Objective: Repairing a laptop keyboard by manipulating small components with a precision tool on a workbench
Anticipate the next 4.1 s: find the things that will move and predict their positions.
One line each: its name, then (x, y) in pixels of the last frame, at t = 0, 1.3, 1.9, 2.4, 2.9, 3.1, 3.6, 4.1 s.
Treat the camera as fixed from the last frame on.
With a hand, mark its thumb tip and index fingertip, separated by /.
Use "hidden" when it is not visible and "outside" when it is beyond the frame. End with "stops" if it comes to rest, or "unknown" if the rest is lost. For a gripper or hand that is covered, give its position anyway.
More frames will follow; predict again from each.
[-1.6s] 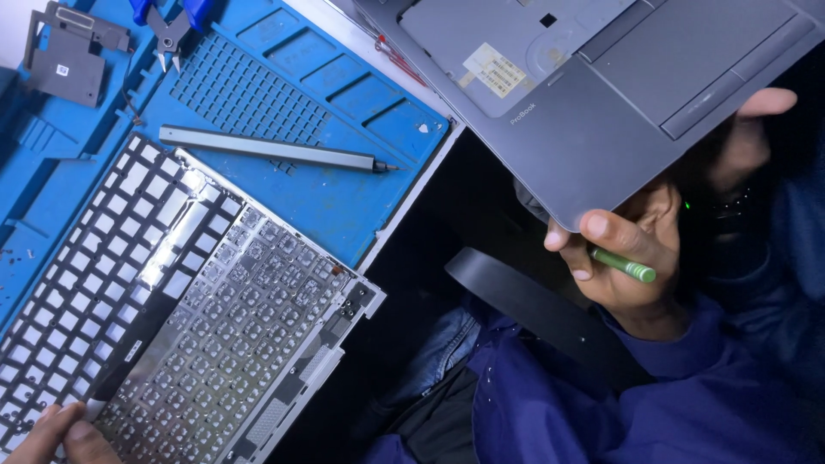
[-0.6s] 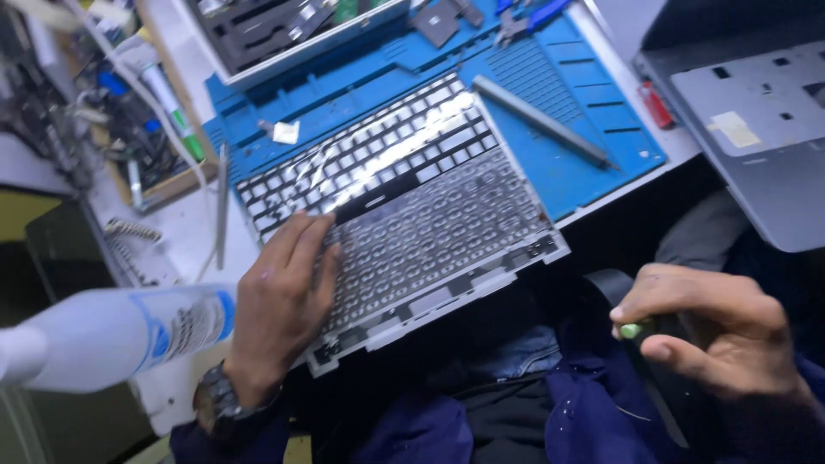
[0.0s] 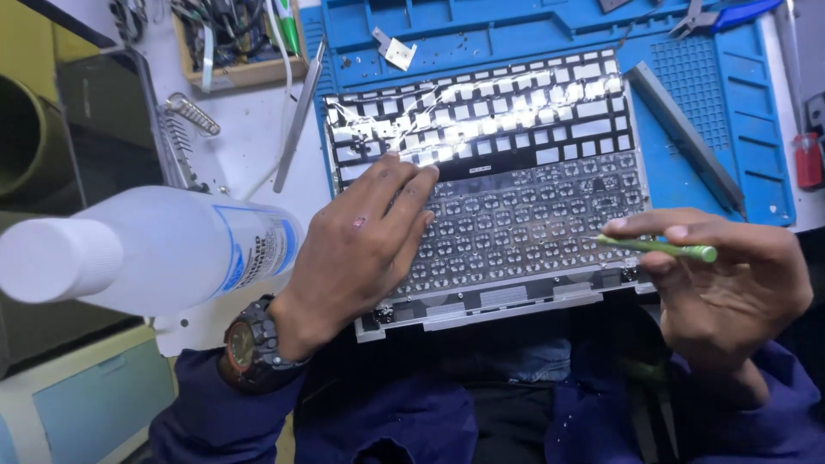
green precision screwdriver: (648, 246) (677, 233) (774, 222) outside (502, 8) outside (507, 61) (503, 64)
black keyboard backlight sheet with white squares: (480, 122) (497, 209) (473, 136) (465, 138) stops
left hand: (428, 212)/(433, 173) (511, 314)/(519, 293) (452, 250)/(443, 180) (447, 243)/(435, 174) (453, 243)/(436, 171) stops
right hand: (650, 250)/(681, 232) (699, 240)/(726, 215) (758, 229)/(662, 193) outside outside outside (487, 17)/(506, 51) (480, 22)/(506, 49)

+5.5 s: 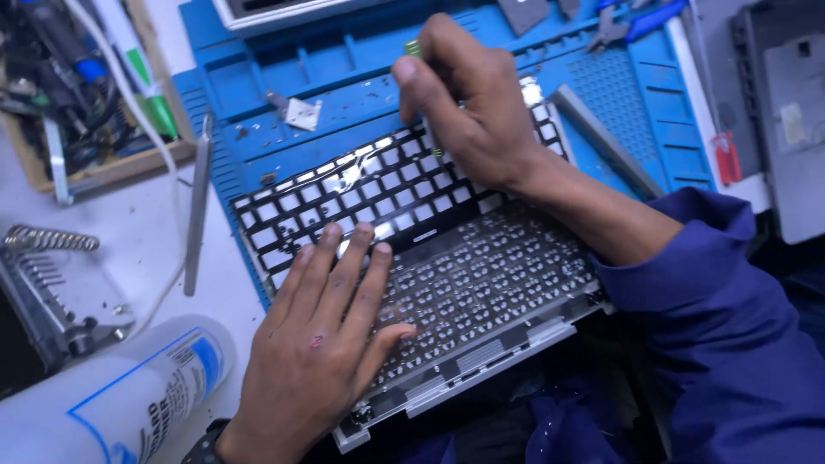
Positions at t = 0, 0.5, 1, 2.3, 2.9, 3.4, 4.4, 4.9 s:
green precision screwdriver: (427, 106) (429, 75) (435, 84) (413, 64) (486, 72) (442, 78) (427, 80) (421, 79)
left hand: (418, 328)/(388, 248) (406, 321)/(396, 250) (405, 326)/(403, 269) (402, 309)/(401, 263) (403, 316)/(401, 255) stops
right hand: (398, 62)/(418, 88) (412, 88)/(433, 96) (422, 106)/(432, 104) (407, 97)/(401, 73) (490, 47)/(477, 47) (436, 75)/(469, 71) (448, 71)/(413, 73) (433, 64)/(403, 64)

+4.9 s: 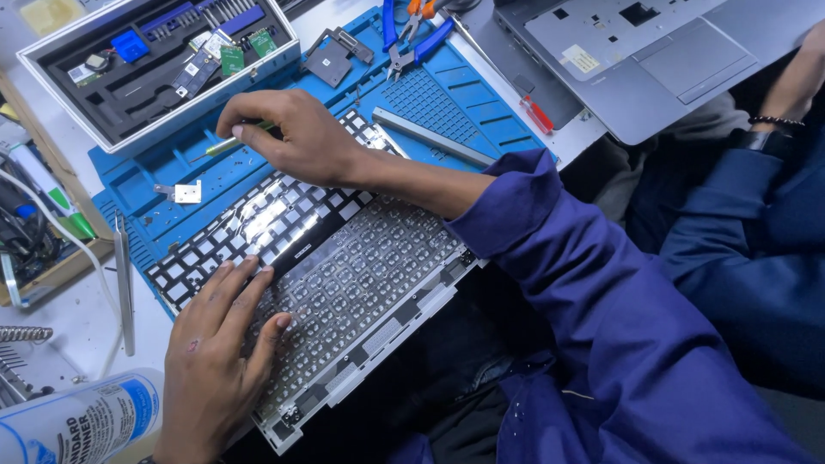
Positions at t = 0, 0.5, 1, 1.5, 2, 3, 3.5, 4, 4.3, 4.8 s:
green precision screwdriver: (235, 140) (238, 143) (240, 144) (228, 143) (239, 144) (248, 133) (247, 135) (244, 137) (243, 134) (297, 210)
right hand: (236, 129)/(217, 135) (233, 133)/(219, 138) (233, 136)/(219, 140) (242, 133)/(225, 134) (227, 155)/(219, 147) (234, 139)/(225, 137) (232, 141)/(219, 137) (231, 144)/(218, 140) (230, 139)/(216, 135) (274, 228)/(251, 202)

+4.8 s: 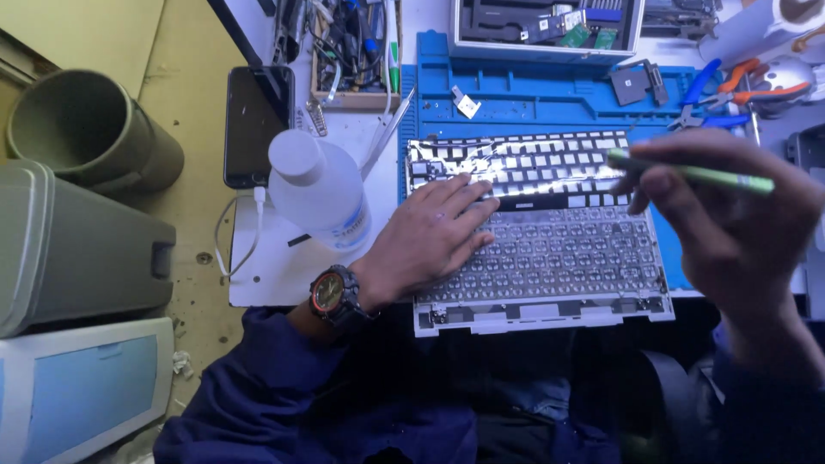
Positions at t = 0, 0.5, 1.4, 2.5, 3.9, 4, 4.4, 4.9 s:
green precision screwdriver: (683, 171) (569, 335) (525, 328) (665, 333) (762, 299) (794, 296) (816, 292) (667, 289)
left hand: (492, 238)/(498, 199) (501, 252)/(502, 199) (484, 243)/(502, 197) (594, 244)/(611, 204) (617, 240)/(639, 207) (618, 240)/(638, 207) (627, 232)/(644, 209) (593, 230)/(627, 209)
right hand: (643, 172)/(640, 144) (561, 331)/(547, 316) (527, 337)/(513, 328) (680, 354)/(649, 324) (748, 300)/(744, 279) (780, 298)/(776, 277) (802, 295)/(796, 274) (653, 281)/(651, 274)

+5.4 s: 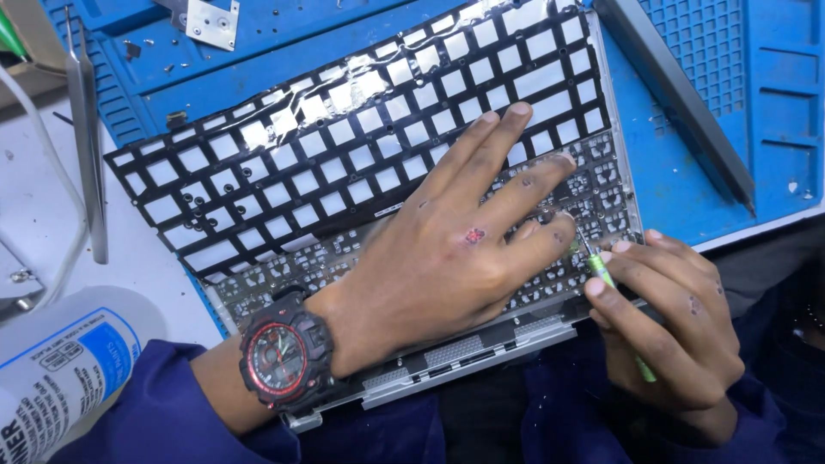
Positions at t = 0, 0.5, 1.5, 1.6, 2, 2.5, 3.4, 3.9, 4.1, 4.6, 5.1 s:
green precision screwdriver: (619, 312) (607, 309) (702, 200) (711, 190) (708, 249) (697, 254) (678, 258) (670, 244) (668, 241) (655, 237) (670, 228)
black keyboard backlight sheet with white squares: (367, 135) (361, 139) (407, 114) (385, 127) (353, 165) (349, 178) (351, 180) (359, 171) (361, 168) (374, 160) (371, 162)
left hand: (550, 226)/(558, 220) (557, 233)/(556, 222) (554, 230)/(545, 210) (542, 217)/(534, 210) (543, 236)/(569, 223) (552, 236)/(569, 221) (544, 229)/(538, 228) (543, 227)/(529, 232) (541, 227)/(526, 233) (530, 215)/(525, 233) (539, 217)/(529, 231)

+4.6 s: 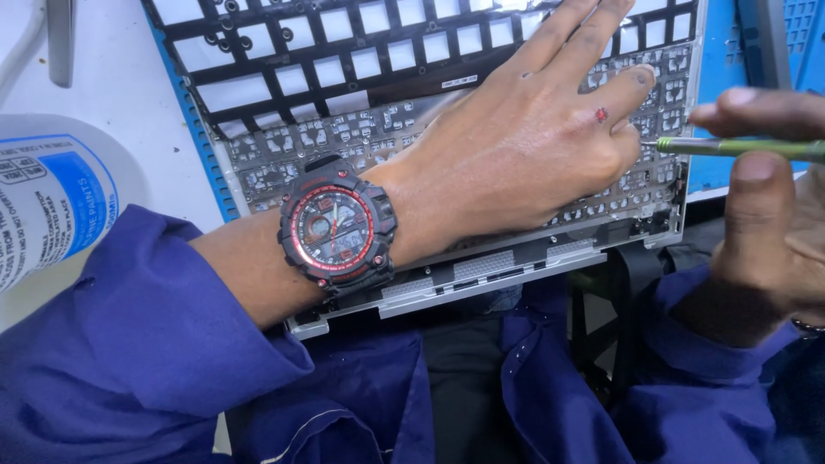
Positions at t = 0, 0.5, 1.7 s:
green precision screwdriver: (741, 148) (743, 148) (745, 241)
black keyboard backlight sheet with white squares: (419, 39) (416, 41) outside
left hand: (597, 122)/(583, 144) (605, 126)/(588, 143) (588, 134)/(676, 116)
right hand: (762, 151)/(743, 100) (725, 118)/(821, 96) (750, 185)/(736, 199)

